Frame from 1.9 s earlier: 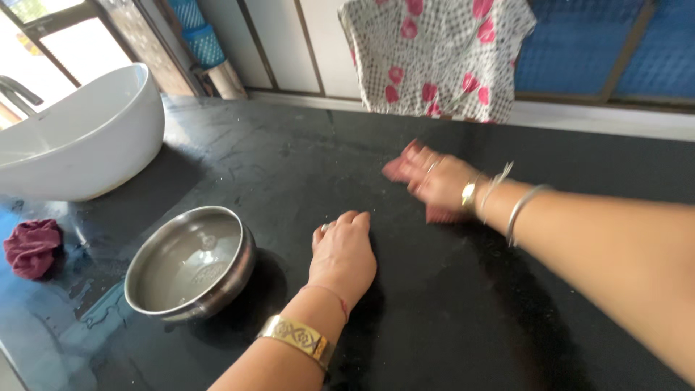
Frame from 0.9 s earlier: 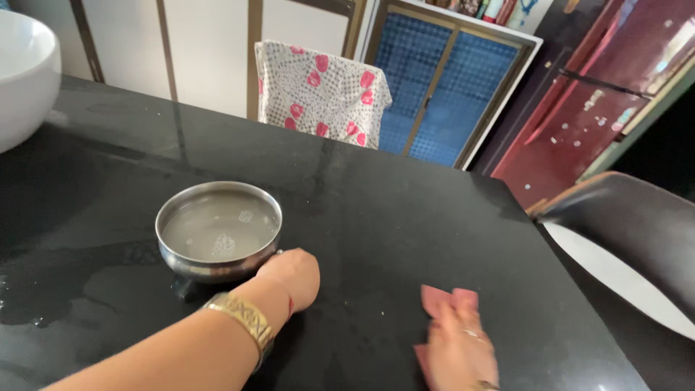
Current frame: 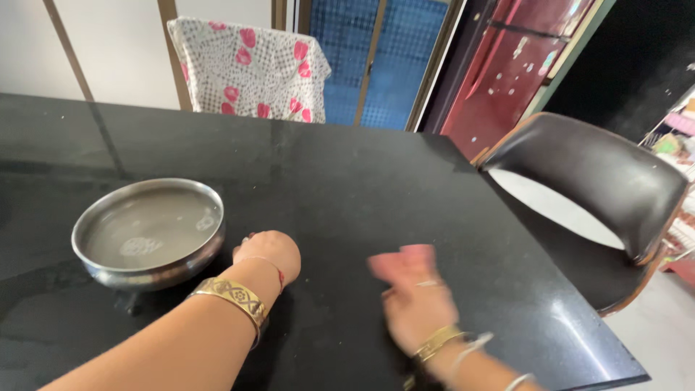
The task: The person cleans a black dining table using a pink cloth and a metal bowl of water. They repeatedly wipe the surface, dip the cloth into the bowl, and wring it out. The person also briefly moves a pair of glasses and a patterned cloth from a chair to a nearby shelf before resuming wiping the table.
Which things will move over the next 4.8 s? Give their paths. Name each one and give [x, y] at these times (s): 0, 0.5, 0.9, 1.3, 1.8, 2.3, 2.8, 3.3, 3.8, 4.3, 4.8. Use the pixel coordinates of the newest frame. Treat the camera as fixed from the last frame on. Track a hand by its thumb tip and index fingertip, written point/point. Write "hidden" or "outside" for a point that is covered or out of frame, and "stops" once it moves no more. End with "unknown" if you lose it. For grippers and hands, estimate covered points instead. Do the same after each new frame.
pink cloth: [404, 272] [570, 296] [388, 236] [481, 208] [364, 192] [435, 156] [256, 163] [244, 262] [380, 287] [306, 291] [501, 280]
steel bowl: [150, 235] [150, 235] [150, 235] [150, 235] [150, 235] [150, 235] [150, 235] [113, 226] [169, 227] [170, 238] [157, 228]
left hand: [282, 264]/[278, 255] [364, 282]/[328, 262] [352, 284]/[326, 260] [346, 259]/[314, 235] [337, 242]/[311, 218] [343, 230]/[318, 210] [283, 185]/[285, 188] [193, 198]/[186, 188] [208, 249]/[146, 226] [195, 279]/[147, 268] [200, 277]/[94, 231]
right hand: [399, 293]/[382, 271] [563, 305]/[549, 268] [399, 247]/[379, 234] [476, 219]/[475, 205] [379, 204]/[358, 203] [419, 155]/[416, 154] [266, 175]/[252, 157] [267, 273]/[239, 250] [391, 284]/[382, 265] [317, 302]/[291, 282] [493, 266]/[501, 266]

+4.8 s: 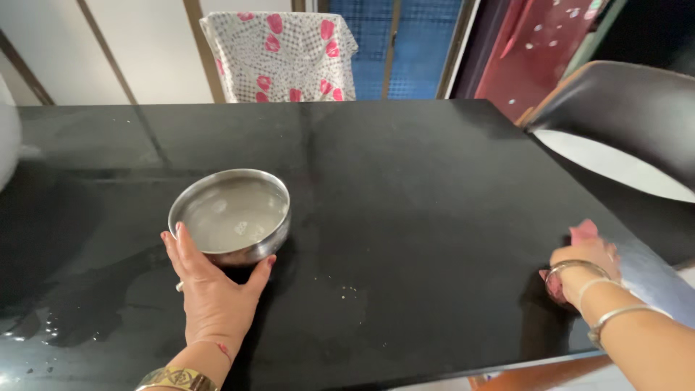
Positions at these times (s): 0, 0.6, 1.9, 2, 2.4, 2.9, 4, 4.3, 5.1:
pink cloth: [578, 250] [313, 251] [342, 292] [280, 312] [263, 204] [244, 209] [247, 209] hidden hidden
steel bowl: [230, 217] [226, 220] [248, 216] [249, 218] [241, 232] [247, 228] stops
left hand: [272, 261]/[176, 224] [260, 265]/[163, 227] [274, 258]/[231, 233] [272, 260]/[230, 236] [241, 276]/[212, 255] [231, 247]/[241, 249] [218, 162]/[255, 169] [259, 164]/[278, 172] [214, 149]/[278, 175]
right hand: [567, 235]/[576, 235] [331, 262]/[309, 244] [353, 318]/[329, 291] [312, 338]/[281, 316] [285, 194]/[270, 197] [263, 246]/[258, 240] [233, 141]/[227, 167] [229, 148]/[223, 156] [229, 159]/[227, 159]

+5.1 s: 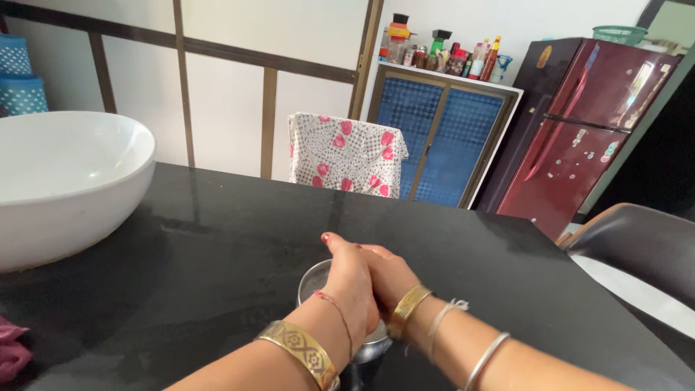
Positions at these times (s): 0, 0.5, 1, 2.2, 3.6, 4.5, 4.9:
pink cloth: hidden [357, 281] hidden [494, 308] outside [673, 371] [548, 269]
left hand: [332, 238]/[372, 267] [301, 245]/[316, 260] [319, 253]/[329, 268] [491, 253]/[479, 272] [554, 352]/[535, 339] [583, 340]/[550, 322] [523, 295]/[495, 280]
right hand: [349, 250]/[339, 248] [346, 260]/[338, 263] [342, 242]/[355, 271] [514, 271]/[490, 277] outside/[535, 386] [632, 354]/[661, 348] [532, 268]/[544, 261]

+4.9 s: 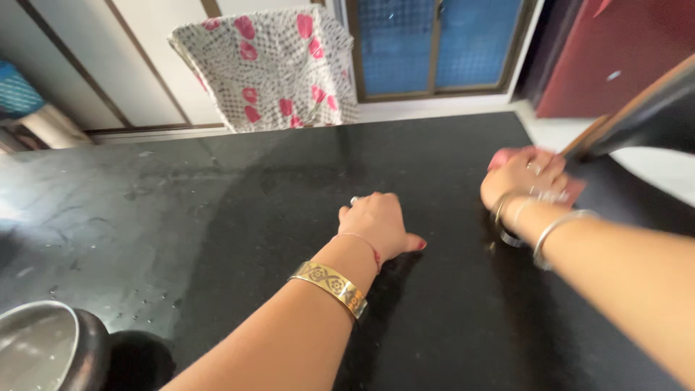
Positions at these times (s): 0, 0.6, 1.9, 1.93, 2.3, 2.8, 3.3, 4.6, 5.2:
pink cloth: [527, 172] [392, 138] [421, 247] [452, 249] [474, 347] outside [583, 165] [482, 241] [421, 362]
steel bowl: [46, 350] [46, 350] [46, 350] [46, 350] [46, 350] [46, 350] [46, 350] [46, 350] [45, 379]
left hand: [422, 249]/[391, 226] [328, 207]/[329, 190] [282, 316]/[295, 305] [284, 319]/[298, 307] [367, 358]/[383, 340] [470, 330]/[473, 317] [395, 265]/[343, 237] [194, 310]/[215, 281] outside
right hand: [499, 175]/[524, 159] [364, 149]/[364, 152] [431, 285]/[422, 266] [462, 292]/[452, 272] outside/[465, 361] outside [539, 169]/[581, 157] [482, 271]/[473, 232] outside/[420, 374]

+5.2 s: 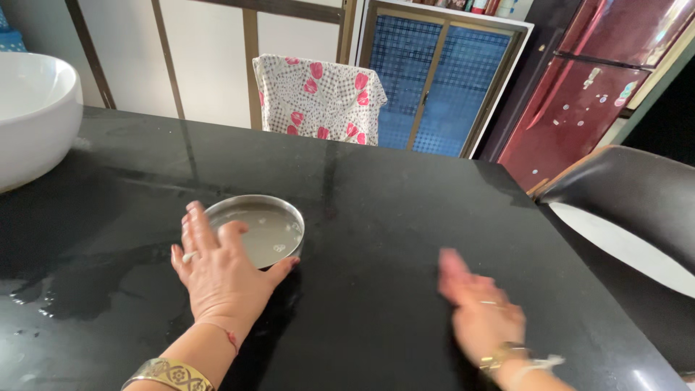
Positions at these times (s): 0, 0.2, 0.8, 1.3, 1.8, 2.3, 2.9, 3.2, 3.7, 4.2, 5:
pink cloth: [456, 276] [556, 298] [507, 277] [423, 269] [341, 305] [135, 315] [373, 241] [358, 208] [387, 149] [292, 128] [232, 156]
steel bowl: [252, 236] [249, 229] [292, 229] [374, 233] [386, 232] stops
left hand: [292, 264]/[240, 230] [286, 259]/[232, 250] [322, 256]/[276, 262] [400, 260]/[359, 257] [341, 265]/[312, 217] [87, 275]/[86, 256] [148, 231]/[155, 219] [194, 184]/[198, 174] [224, 152]/[224, 147] [227, 155]/[230, 147] [203, 152]/[217, 147]
right hand: [470, 305]/[453, 287] [538, 320]/[537, 293] [498, 309]/[492, 287] [436, 299]/[417, 270] [333, 338]/[335, 291] [152, 344]/[146, 314] [345, 255]/[372, 239] [326, 216]/[355, 207] [366, 170]/[380, 167] [285, 135]/[292, 130] [239, 178]/[233, 149]

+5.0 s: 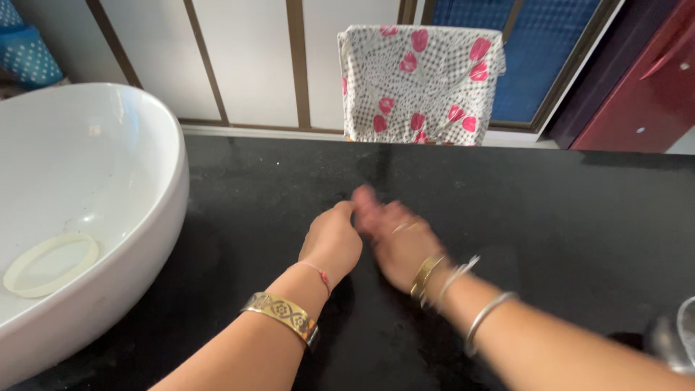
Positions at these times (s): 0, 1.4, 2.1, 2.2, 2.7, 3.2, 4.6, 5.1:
pink cloth: [369, 210] outside outside outside outside outside outside [651, 290]
steel bowl: [675, 337] [675, 337] [675, 337] [675, 337] [675, 337] outside [653, 276] [590, 251]
left hand: [348, 223]/[355, 206] outside outside outside outside/[662, 351] outside outside/[662, 332] [643, 297]/[598, 303]
right hand: [384, 241]/[367, 199] outside outside outside outside outside outside outside/[657, 298]

